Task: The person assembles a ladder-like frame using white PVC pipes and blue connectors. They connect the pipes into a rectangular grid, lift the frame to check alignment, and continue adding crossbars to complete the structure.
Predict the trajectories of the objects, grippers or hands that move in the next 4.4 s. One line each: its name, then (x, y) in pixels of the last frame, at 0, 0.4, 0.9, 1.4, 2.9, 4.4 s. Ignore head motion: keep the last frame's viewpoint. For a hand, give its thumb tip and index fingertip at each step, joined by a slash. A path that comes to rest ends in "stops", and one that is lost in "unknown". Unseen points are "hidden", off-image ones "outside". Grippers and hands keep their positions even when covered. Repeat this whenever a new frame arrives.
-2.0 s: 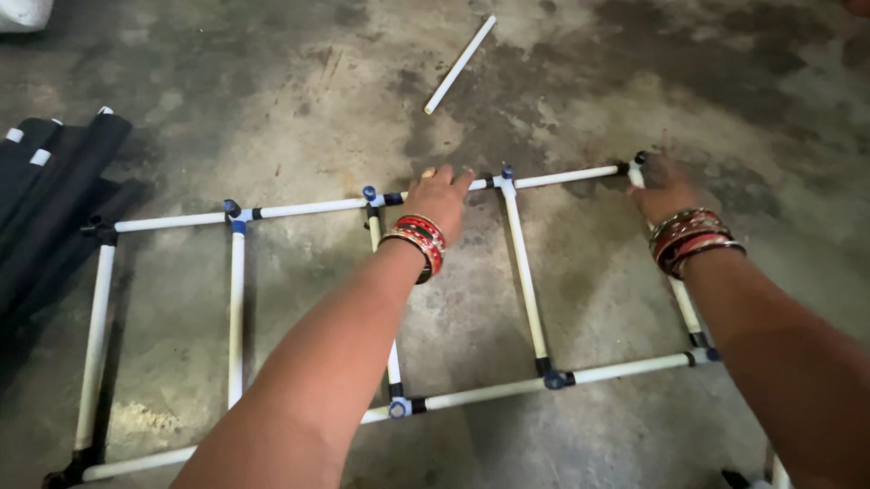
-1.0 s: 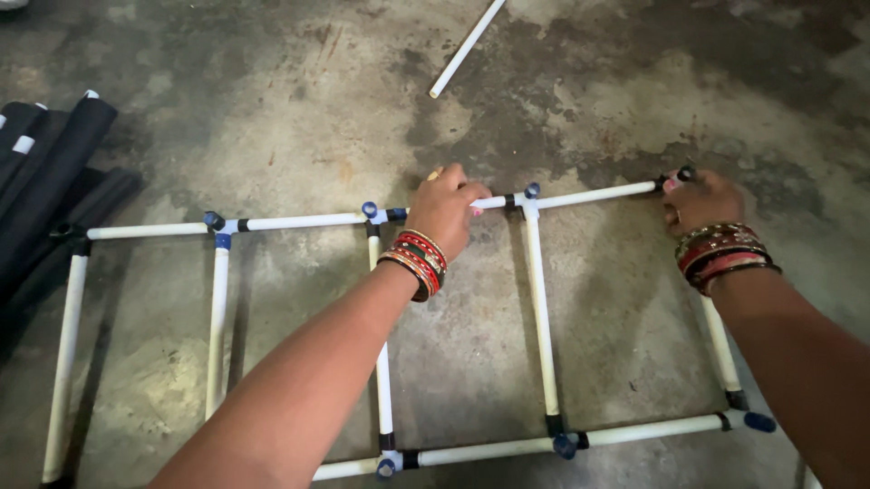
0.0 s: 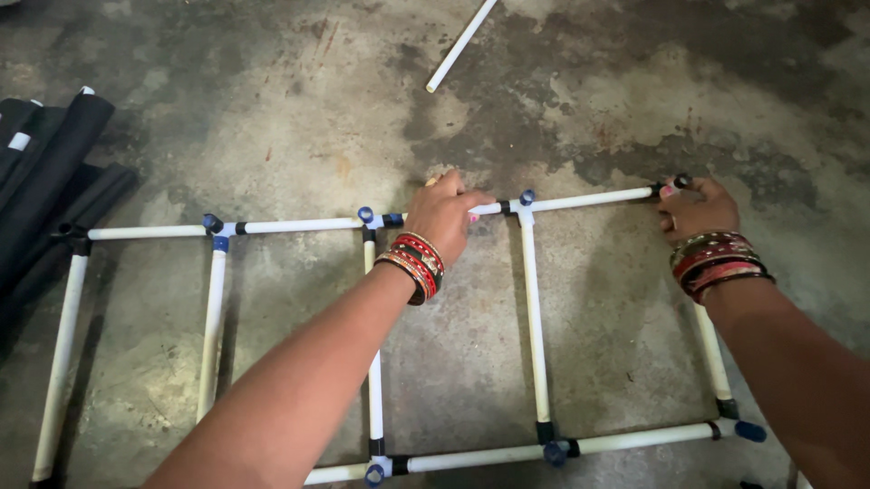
ladder-like white pipe frame: (372, 346) (365, 348) (357, 340) (347, 315) (259, 456) hidden
left hand: (467, 214)/(490, 204) (472, 217)/(494, 207) (468, 218)/(493, 203) (448, 197)/(472, 184) unknown
right hand: (662, 192)/(670, 188) (656, 195)/(661, 189) (630, 198)/(659, 194) (615, 268)/(656, 239) unknown

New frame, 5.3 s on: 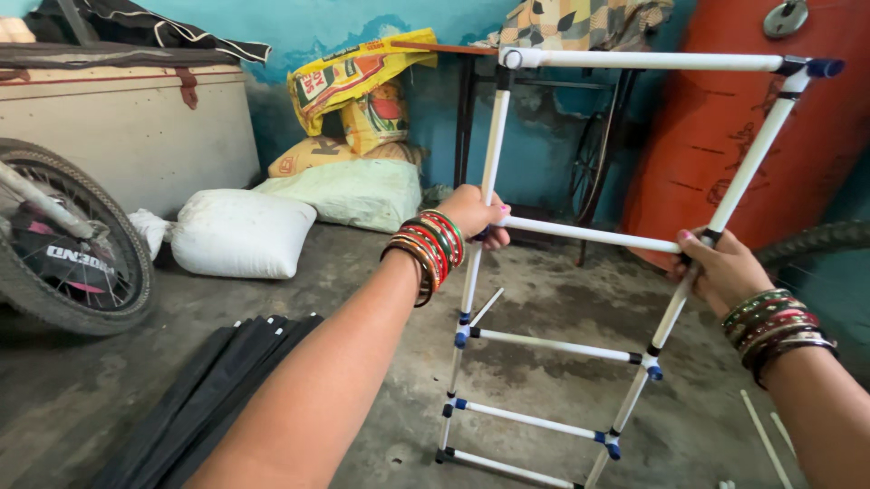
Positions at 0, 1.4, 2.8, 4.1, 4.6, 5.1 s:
ladder-like white pipe frame: (557, 345) (538, 338) (537, 350) (527, 341) stops
left hand: (503, 209)/(503, 219) (485, 185)/(484, 192) (493, 218)/(491, 221) (489, 200)/(480, 219) stops
right hand: (682, 233)/(683, 243) (665, 230)/(663, 232) (651, 236)/(667, 236) (494, 218)/(505, 227) (501, 220)/(508, 230) (494, 225)/(499, 227)

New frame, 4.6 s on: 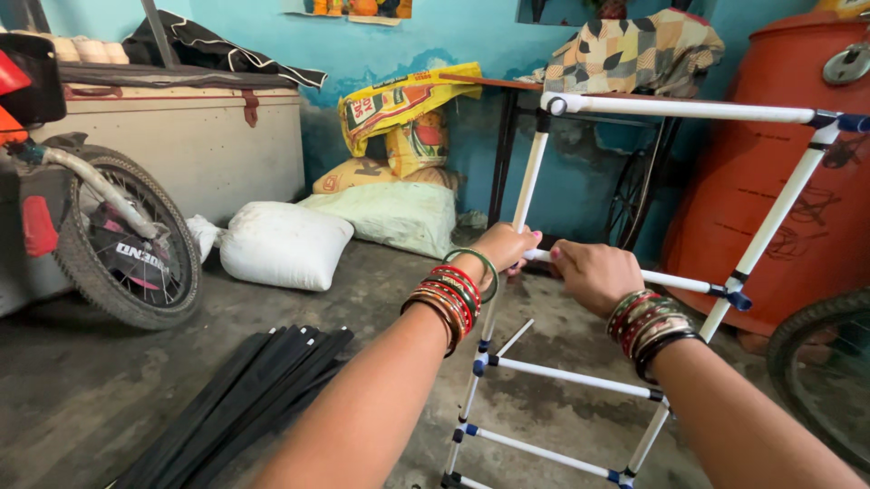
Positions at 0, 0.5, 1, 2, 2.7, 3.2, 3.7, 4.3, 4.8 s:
left hand: (539, 234)/(528, 249) (540, 236)/(528, 252) (539, 236)/(528, 250) (520, 238)/(518, 238) (511, 260)/(508, 267) (500, 257)/(490, 259) (531, 272)/(509, 252) (539, 232)/(528, 236) (516, 220)/(512, 233)
right hand: (553, 255)/(559, 265) (547, 259)/(551, 261) (545, 261)/(546, 258) (552, 263)/(553, 232) (745, 278)/(727, 292) (723, 287)/(701, 298) (731, 269)/(710, 285) (710, 266)/(710, 278) (706, 259)/(685, 288)

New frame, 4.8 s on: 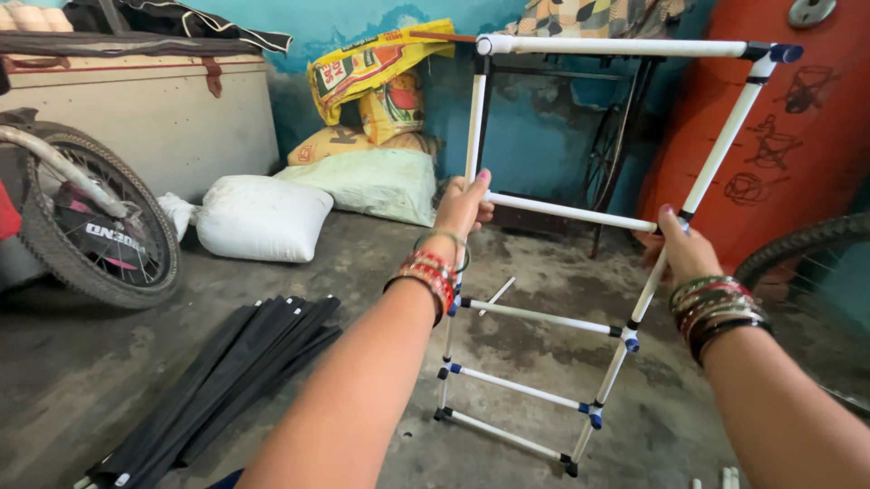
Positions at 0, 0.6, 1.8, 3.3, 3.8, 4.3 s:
ladder-like white pipe frame: (540, 318) (551, 316) (446, 283) (367, 344) (380, 338) (380, 338)
left hand: (483, 178)/(481, 191) (466, 332)/(456, 317) (372, 318)/(369, 315) (343, 416)/(351, 410) outside outside
right hand: (667, 206)/(648, 235) (628, 324)/(635, 319) (513, 428)/(505, 416) (431, 412)/(426, 419) (482, 415)/(483, 417) (550, 454)/(541, 450)

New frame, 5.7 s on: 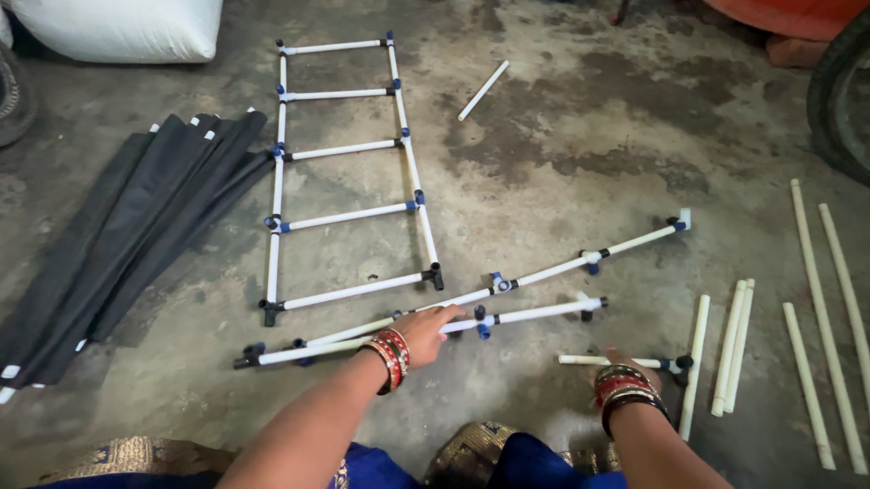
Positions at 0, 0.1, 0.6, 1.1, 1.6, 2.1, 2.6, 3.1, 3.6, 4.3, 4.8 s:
pipe rail with black and blue connectors: (421, 333) (416, 336) (397, 329) (399, 328) (401, 328) (408, 321) (406, 316) (398, 309) (402, 297) (371, 313) (337, 326)
short white pipe with corner connector: (618, 361) (619, 360) (663, 331) (650, 328) (651, 317) (660, 309) (657, 303) (657, 292) (659, 262) (605, 235) (607, 235)
left hand: (444, 337)/(459, 314) (445, 340)/(456, 314) (428, 332)/(435, 322) (431, 328)/(436, 318) (434, 327)/(438, 321) (438, 320)/(438, 318) (436, 315)/(438, 307) (431, 312)/(438, 302) (443, 298)/(459, 280) (519, 271)/(513, 261) (512, 264)/(505, 265)
right hand: (627, 348)/(616, 349) (628, 347)/(617, 349) (656, 326)/(650, 333) (639, 319)/(633, 325) (643, 312)/(638, 316) (655, 302)/(646, 306) (646, 295)/(641, 300) (647, 286)/(640, 291) (657, 264)/(648, 257) (575, 243)/(579, 229) (568, 238)/(576, 231)

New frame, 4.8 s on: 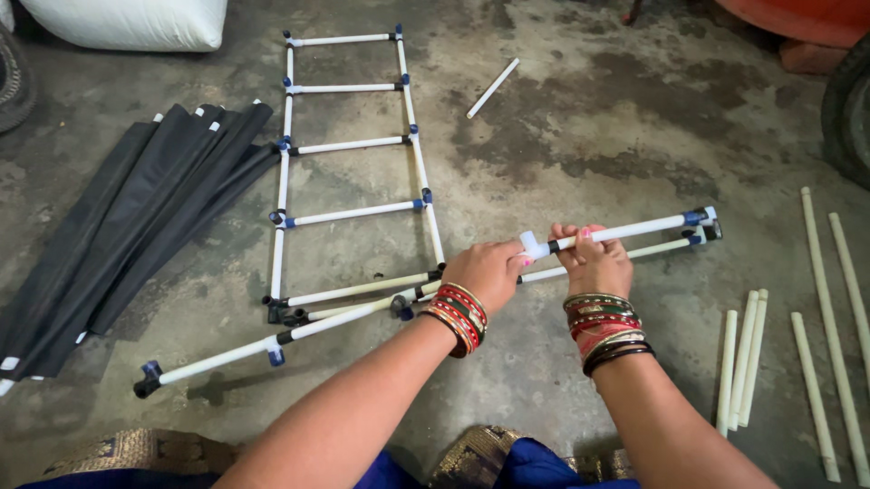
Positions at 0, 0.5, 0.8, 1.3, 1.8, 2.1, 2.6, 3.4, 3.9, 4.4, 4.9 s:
long pipe rail with white end connector: (506, 281) (506, 281) (506, 281) (506, 281) (506, 281) (506, 281) (506, 281) (506, 278) (504, 279) (511, 289) (463, 271)
pipe rail with black and blue connectors: (353, 314) (365, 310) (373, 319) (388, 324) (391, 342) (391, 342) (408, 373) (418, 370) (424, 374) (432, 371) (432, 371)
short white pipe with corner connector: (628, 231) (623, 201) (641, 232) (633, 227) (647, 235) (639, 229) (659, 320) (657, 320) (660, 335) stops
left hand: (526, 259)/(519, 260) (528, 246)/(521, 249) (539, 262)/(534, 267) (540, 274)/(534, 256) (531, 281)/(530, 296) (529, 279)/(530, 292) (481, 302)/(482, 301) (429, 292)/(422, 279) (421, 304)/(426, 299) (423, 306)/(433, 296) (469, 280)/(459, 252)
right hand: (582, 235)/(590, 229) (596, 210)/(584, 208) (653, 216)/(629, 228) (583, 238)/(578, 234) (622, 232)/(593, 255) (596, 241)/(585, 247) (614, 314)/(610, 313) (613, 323)/(601, 324) (651, 333)/(642, 339) (644, 274)/(645, 261) (599, 257)/(599, 242)

